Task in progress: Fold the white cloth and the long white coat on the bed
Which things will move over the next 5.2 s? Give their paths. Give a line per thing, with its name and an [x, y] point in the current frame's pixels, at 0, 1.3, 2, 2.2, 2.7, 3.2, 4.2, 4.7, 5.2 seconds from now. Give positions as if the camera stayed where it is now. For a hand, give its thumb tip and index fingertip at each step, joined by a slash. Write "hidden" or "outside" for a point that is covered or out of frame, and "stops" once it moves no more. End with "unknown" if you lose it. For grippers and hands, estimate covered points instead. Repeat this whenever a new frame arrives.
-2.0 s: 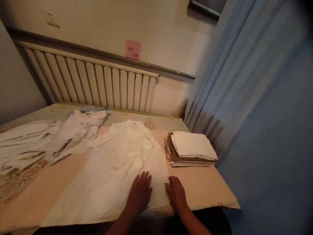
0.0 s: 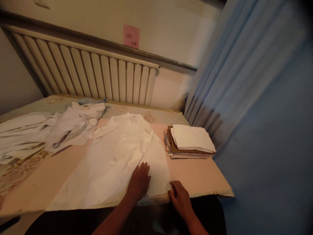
right hand: [172, 190]/[170, 184] [175, 191]/[170, 187] [175, 191]/[170, 188] [175, 191]/[170, 188] [174, 191]/[170, 187] [174, 191]/[170, 187] [176, 191]/[173, 190] [175, 192]/[172, 193] [173, 181]/[168, 176]

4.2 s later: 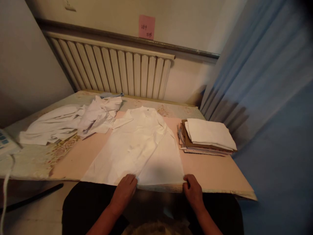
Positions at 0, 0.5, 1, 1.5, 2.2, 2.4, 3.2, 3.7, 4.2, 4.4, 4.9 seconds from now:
left hand: [135, 183]/[136, 186] [134, 183]/[135, 185] [134, 183]/[135, 185] [136, 183]/[136, 184] [131, 173]/[133, 174] [131, 170]/[132, 171] [130, 168]/[130, 170] stops
right hand: [188, 182]/[185, 180] [187, 183]/[184, 183] [185, 172]/[181, 167] [173, 172]/[172, 164] [144, 183]/[140, 175] [138, 182]/[138, 179] [135, 179]/[134, 178] [135, 179]/[134, 176] [133, 188]/[137, 179] [137, 189]/[137, 182] [139, 182]/[138, 185]

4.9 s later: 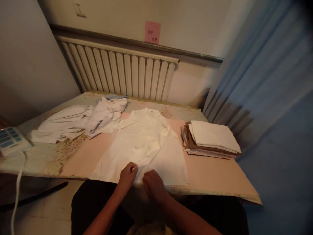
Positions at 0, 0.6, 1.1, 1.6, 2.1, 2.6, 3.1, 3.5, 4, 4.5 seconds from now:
left hand: [137, 168]/[135, 171] [139, 168]/[139, 172] [143, 177]/[143, 179] [150, 167]/[151, 158] stops
right hand: [145, 181]/[144, 184] [140, 181]/[141, 182] [149, 193]/[146, 192] [173, 169]/[172, 161] [190, 160]/[187, 158] [184, 153]/[185, 154] [183, 158]/[183, 158] [185, 157]/[184, 158] [184, 160]/[184, 161] [186, 166]/[186, 165]

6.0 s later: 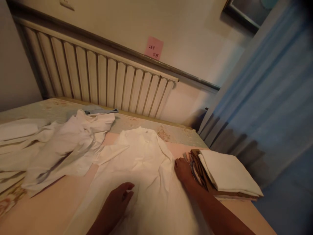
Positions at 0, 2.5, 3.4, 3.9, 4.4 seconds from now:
long white coat: [137, 191] [142, 190] [136, 210] [134, 211] [138, 205]
left hand: [131, 191]/[133, 187] [129, 193]/[131, 190] [131, 192]/[133, 192] [132, 187]/[133, 192] [129, 192]/[128, 192]
right hand: [177, 164]/[177, 164] [168, 134]/[170, 134] [159, 204]/[162, 207] [152, 197]/[155, 199] [171, 175]/[170, 174]

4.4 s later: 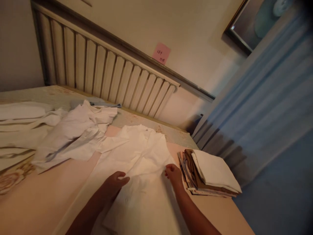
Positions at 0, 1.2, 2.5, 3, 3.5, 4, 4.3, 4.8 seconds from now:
long white coat: [136, 191] [135, 192] [133, 192] [134, 196] [135, 195] [134, 195] [136, 193] [136, 182]
left hand: [130, 176]/[128, 178] [125, 189]/[132, 184] [120, 189]/[119, 188] unknown
right hand: [166, 169]/[165, 168] [174, 159]/[173, 159] [163, 180]/[160, 179] [134, 222]/[125, 211] [136, 209]/[131, 209] [136, 214]/[134, 212] [165, 168]/[161, 166] [163, 156]/[164, 151]

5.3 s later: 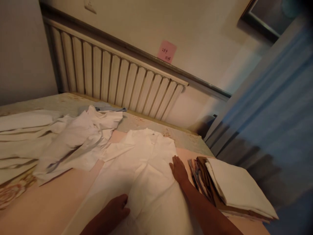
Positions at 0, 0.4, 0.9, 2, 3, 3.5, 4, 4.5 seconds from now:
left hand: [124, 211]/[125, 210] [123, 214]/[123, 212] [123, 212]/[124, 211] [138, 218]/[146, 196] [141, 218]/[146, 193] [138, 208]/[139, 188] [136, 209]/[137, 190] [136, 209]/[137, 191]

